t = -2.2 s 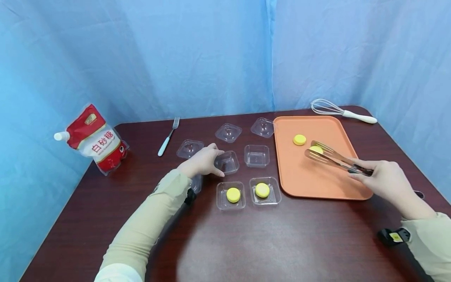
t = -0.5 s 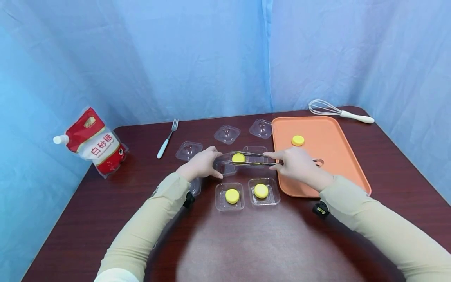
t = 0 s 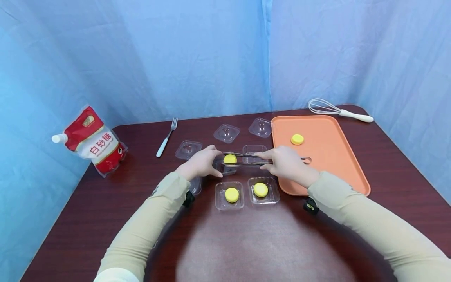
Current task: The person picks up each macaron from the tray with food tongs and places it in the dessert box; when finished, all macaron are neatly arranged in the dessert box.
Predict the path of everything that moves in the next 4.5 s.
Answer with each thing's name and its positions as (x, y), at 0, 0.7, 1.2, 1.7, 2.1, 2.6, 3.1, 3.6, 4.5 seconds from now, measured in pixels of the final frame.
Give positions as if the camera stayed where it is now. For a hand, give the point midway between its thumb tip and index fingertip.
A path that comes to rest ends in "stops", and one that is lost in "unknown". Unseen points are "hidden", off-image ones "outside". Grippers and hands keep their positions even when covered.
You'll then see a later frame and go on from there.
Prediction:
metal food tongs: (264, 160) (258, 160) (258, 160) (259, 160) (263, 159) (272, 157) (290, 154) (312, 148) (330, 146)
right hand: (261, 160) (254, 161) (254, 162) (255, 161) (259, 160) (269, 157) (285, 155) (306, 147) (322, 146)

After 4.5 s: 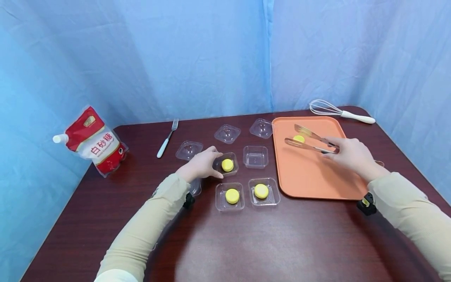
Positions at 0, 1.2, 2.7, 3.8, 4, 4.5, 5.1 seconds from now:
metal food tongs: (331, 147) (333, 151) (333, 152) (329, 154) (328, 152) (317, 152) (302, 156)
yellow macaron: (299, 140) (299, 140) (298, 140) (290, 145) (288, 142) (275, 142) (262, 148)
left hand: (227, 164) (227, 165) (253, 153) (254, 156) stops
right hand: (323, 147) (327, 151) (327, 153) (321, 153) (320, 152) (310, 152) (296, 155)

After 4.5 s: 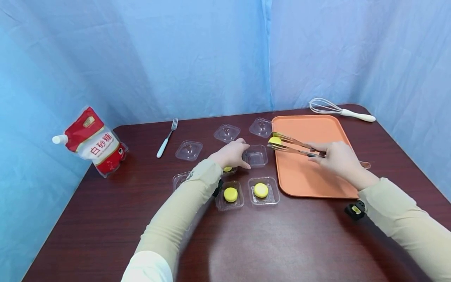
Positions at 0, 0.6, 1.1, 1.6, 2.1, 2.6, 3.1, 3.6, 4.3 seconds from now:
metal food tongs: (316, 151) (301, 155) (294, 158) (294, 158) (294, 158) (306, 158) (332, 152) (369, 155) (377, 164)
yellow macaron: (275, 141) (261, 147) (256, 153) (256, 157) stops
right hand: (310, 151) (295, 155) (290, 157) (290, 157) (291, 157) (304, 156) (332, 150) (364, 147) (381, 153)

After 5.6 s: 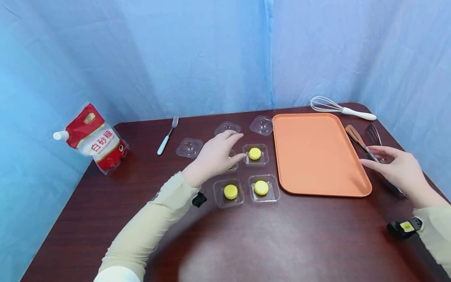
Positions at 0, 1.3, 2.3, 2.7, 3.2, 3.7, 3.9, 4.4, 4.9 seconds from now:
clear plastic box lid: (184, 180) (184, 180) (184, 179) (187, 172) (208, 168) (227, 169) (231, 171) (239, 174) (243, 174)
left hand: (247, 146) (198, 185) (190, 182) (188, 171) (205, 165) (221, 164) (226, 164) (234, 165) (239, 163)
right hand: (364, 154) (295, 175) (269, 174) (264, 175) (255, 173) (248, 174) (248, 174) (250, 175) (254, 174)

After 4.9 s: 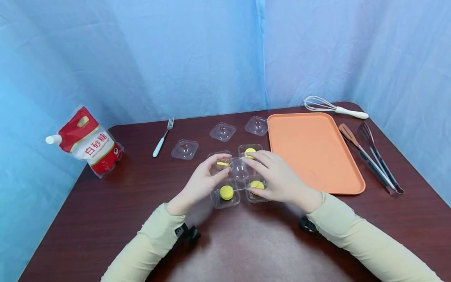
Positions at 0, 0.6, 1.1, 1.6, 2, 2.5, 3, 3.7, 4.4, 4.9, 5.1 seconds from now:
clear plastic box lid: (239, 174) (249, 175) (255, 178) (258, 185) (259, 187) stops
left hand: (235, 164) (247, 175) (252, 177) (256, 182) (257, 184) (258, 187) (257, 188) (258, 189) (258, 189) (253, 183) (247, 179)
right hand: (250, 174) (256, 174) (261, 178) (264, 183) (265, 185) (265, 189) stops

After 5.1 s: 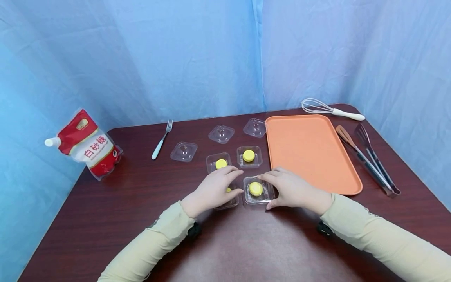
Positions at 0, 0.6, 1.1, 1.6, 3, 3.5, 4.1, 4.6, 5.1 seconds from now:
clear plastic box lid: (184, 152) (184, 152) (184, 152) (184, 152) (184, 155) (184, 157) (188, 159) (196, 162) (206, 167)
left hand: (246, 180) (222, 167) (208, 160) (202, 154) (197, 153) (191, 151) (190, 151) (194, 153) (202, 156)

